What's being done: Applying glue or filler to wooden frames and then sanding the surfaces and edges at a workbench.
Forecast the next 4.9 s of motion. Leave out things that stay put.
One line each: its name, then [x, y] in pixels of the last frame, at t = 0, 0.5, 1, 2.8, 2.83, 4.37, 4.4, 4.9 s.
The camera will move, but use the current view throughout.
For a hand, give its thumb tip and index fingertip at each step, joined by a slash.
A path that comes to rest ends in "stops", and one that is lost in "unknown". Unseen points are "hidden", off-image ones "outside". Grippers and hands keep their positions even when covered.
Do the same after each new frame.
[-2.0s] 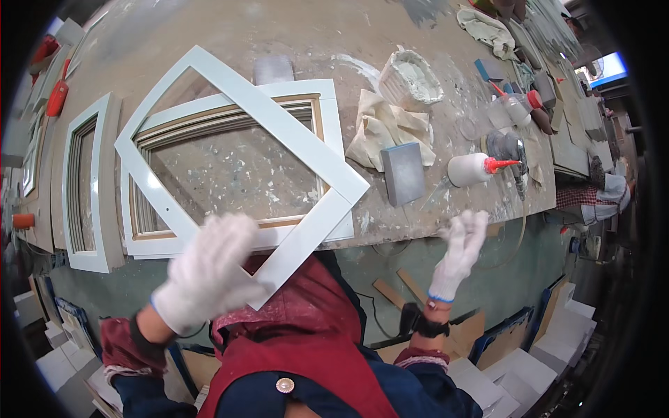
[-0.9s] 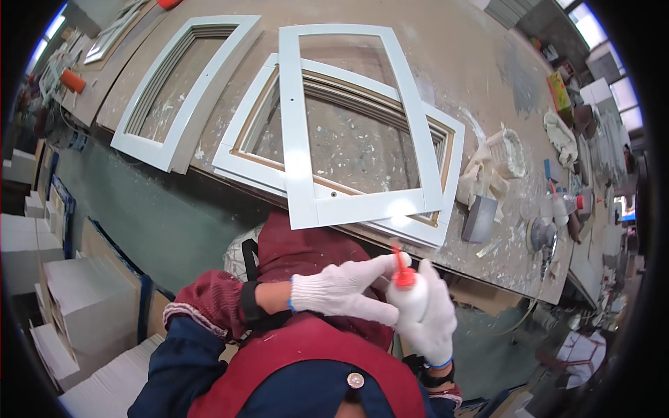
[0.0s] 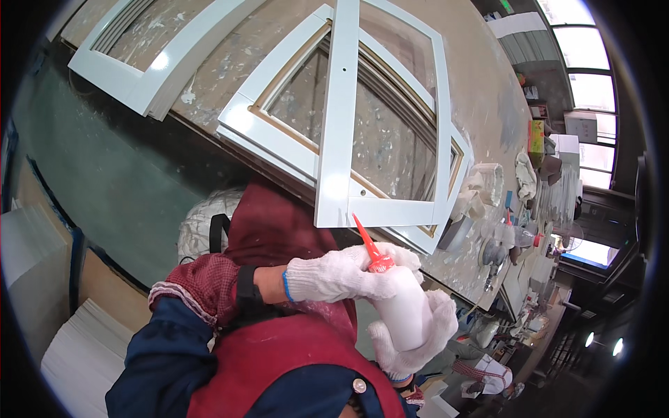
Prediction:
white glue bottle with red nozzle: [398, 299] [399, 290] [397, 292] [387, 291] [387, 291] [458, 274] [458, 273] [458, 269]
left hand: [392, 288]/[416, 263] [390, 271]/[413, 255] [388, 268]/[413, 254] [380, 274]/[405, 258] [380, 275]/[405, 258] [465, 249]/[464, 255] [467, 248]/[465, 254] [465, 245]/[461, 250]
right hand: [366, 330]/[441, 300] [370, 317]/[438, 291] [368, 317]/[434, 290] [363, 316]/[409, 290] [363, 317]/[409, 290] [444, 292]/[485, 276] [444, 291]/[485, 274] [445, 288]/[483, 268]

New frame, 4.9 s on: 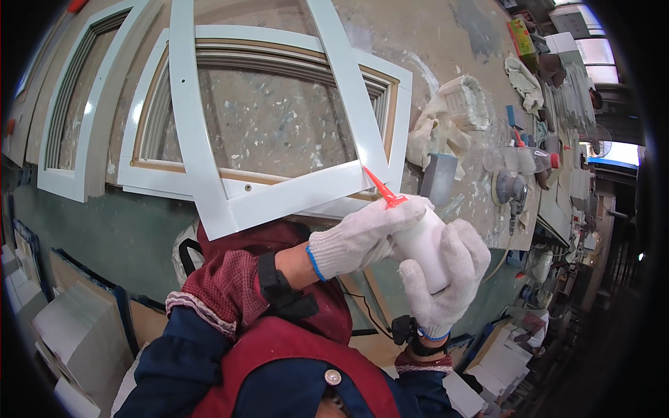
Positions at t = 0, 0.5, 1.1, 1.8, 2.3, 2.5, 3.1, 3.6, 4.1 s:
white wooden frame: [274, 102] [274, 102] [274, 102] [274, 102] [274, 102] [274, 102] [278, 85] [275, 74] [266, 73]
white glue bottle with red nozzle: [420, 238] [417, 236] [421, 247] [420, 277] [448, 246] [474, 203] [485, 197] stops
gray-blue sanding sponge: [438, 179] [438, 179] [438, 179] [438, 179] [438, 179] [438, 179] [450, 180] [452, 210] [463, 93]
left hand: [417, 205]/[430, 207] [410, 204]/[427, 205] [413, 213]/[429, 217] [431, 256]/[429, 253] [402, 297]/[406, 238] [296, 178]/[278, 114] [233, 118]/[217, 73] [226, 104]/[215, 66] [226, 101]/[216, 67]
right hand: [406, 268]/[448, 236] [405, 264]/[441, 232] [412, 275]/[445, 240] [406, 300]/[450, 270] [422, 251]/[464, 223] [465, 197]/[492, 194] [431, 190]/[464, 175] [442, 225]/[467, 204] [459, 115]/[483, 92]

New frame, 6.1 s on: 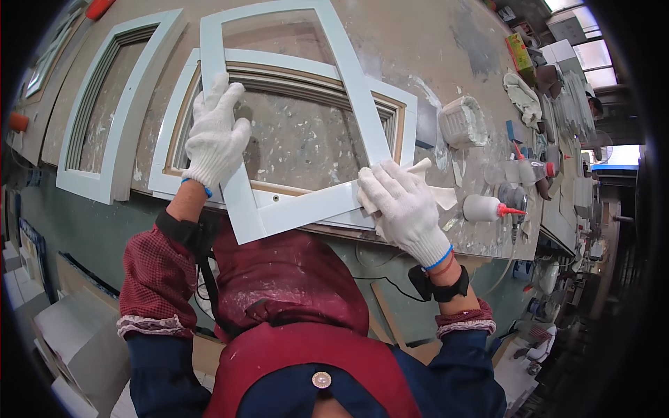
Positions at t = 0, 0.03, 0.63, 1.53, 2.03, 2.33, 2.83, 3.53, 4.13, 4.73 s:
white wooden frame: [295, 113] [294, 114] [302, 111] [297, 109] [291, 103] [287, 101] [286, 95] [288, 101] [291, 107] [289, 113]
cream cloth rag: [418, 188] [416, 189] [415, 241] [408, 261] [330, 236] [326, 232] [315, 293] [298, 240] [313, 244] [319, 276]
left hand: [237, 124]/[235, 90] [237, 124]/[235, 91] [245, 121]/[242, 85] [249, 118]/[247, 85] [258, 113]/[257, 82] [260, 109]/[256, 79] [251, 113]/[249, 80] [259, 110]/[254, 79] [250, 113]/[247, 79] [249, 119]/[246, 83]
right hand: [377, 203]/[368, 172] [376, 203]/[367, 173] [410, 216]/[405, 190] [381, 232]/[384, 221] [280, 215]/[280, 201] [280, 229]/[282, 222] [300, 282]/[313, 267] [269, 212]/[279, 207] [272, 216]/[277, 210] [305, 256]/[308, 230]

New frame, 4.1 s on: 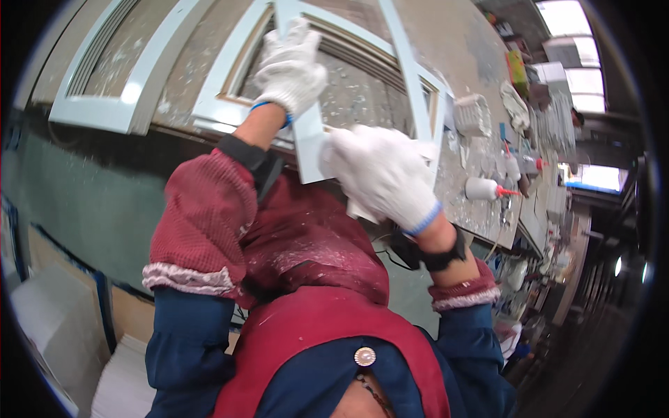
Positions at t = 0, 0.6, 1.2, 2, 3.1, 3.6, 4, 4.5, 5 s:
cream cloth rag: [382, 188] [382, 220] [382, 187] [428, 173] [462, 188] stops
gray-blue sanding sponge: [448, 113] [448, 113] [448, 113] [448, 113] [447, 107] [367, 161] [362, 167] [343, 129] [349, 144]
left hand: [311, 65]/[312, 34] [309, 70]/[311, 37] [306, 66]/[310, 38] [298, 71]/[301, 39] [310, 74]/[312, 47] [321, 73]/[323, 41] [331, 70]/[328, 38] [324, 66]/[322, 36] [325, 65]/[325, 37]
right hand: [336, 160]/[342, 156] [373, 199]/[376, 175] [350, 158]/[360, 151] [417, 137]/[423, 131] [439, 113]/[449, 99] [360, 195]/[361, 153] [362, 190]/[358, 162] [351, 151]/[345, 111] [358, 167]/[356, 130]

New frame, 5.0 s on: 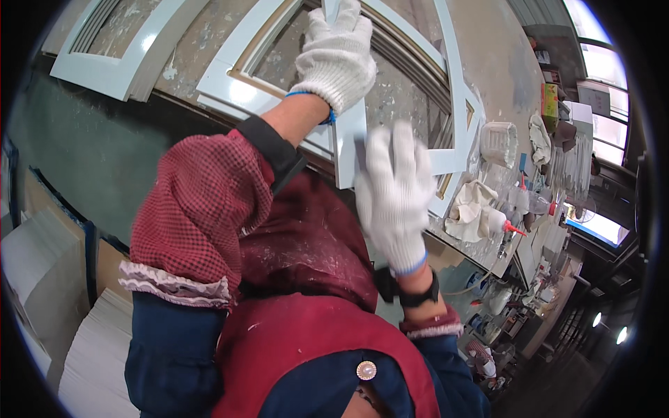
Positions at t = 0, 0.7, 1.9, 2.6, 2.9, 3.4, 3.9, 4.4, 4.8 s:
white wooden frame: [402, 65] [401, 81] [398, 100] [364, 70] [363, 73] [361, 75] [366, 75] [367, 76] [365, 80]
gray-blue sanding sponge: [369, 154] [365, 133] [368, 157] [460, 200] [432, 219] [419, 166] [427, 172] [325, 161] [358, 181]
left hand: [358, 54]/[365, 23] [357, 47]/[359, 19] [359, 39]/[362, 9] [322, 44]/[336, 3] [314, 64]/[301, 8] [298, 64]/[287, 8] [307, 64]/[295, 7] [311, 67]/[294, 9] [329, 68]/[300, 9]
right hand: [372, 177]/[380, 138] [366, 148]/[371, 115] [362, 162]/[373, 125] [453, 208]/[471, 187] [418, 234]/[438, 204] [403, 183]/[414, 160] [417, 191]/[428, 162] [324, 211]/[306, 188] [356, 221]/[340, 206]

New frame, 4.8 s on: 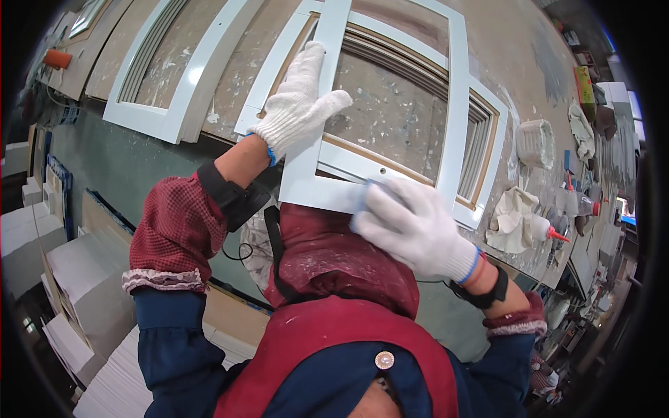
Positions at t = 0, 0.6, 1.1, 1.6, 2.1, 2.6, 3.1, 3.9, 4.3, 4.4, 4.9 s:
white wooden frame: [382, 102] [397, 97] [392, 86] [387, 89] [393, 81] [395, 104] [399, 111] [385, 109] [398, 107] [399, 95] [227, 12]
gray-blue sanding sponge: [374, 199] [322, 160] [437, 216] [469, 83] [280, 145] outside [404, 0] [450, 20] [509, 64] [517, 80] [467, 64]
left hand: [346, 97]/[311, 47] [347, 95]/[322, 46] [348, 171]/[366, 112] [392, 207]/[409, 182] [398, 221]/[403, 207] [383, 224]/[397, 204] [379, 227]/[391, 209] [370, 230]/[378, 216] [371, 227]/[379, 218] [363, 227]/[375, 217] [111, 199]/[132, 177]
right hand: [382, 235]/[363, 222] [329, 214]/[304, 197] [433, 255]/[436, 223] [471, 103]/[469, 71] [295, 181]/[255, 165] [365, 0]/outside outside [459, 32]/[464, 13] [514, 68]/[522, 56] [526, 88]/[534, 77] [512, 182]/[528, 165]

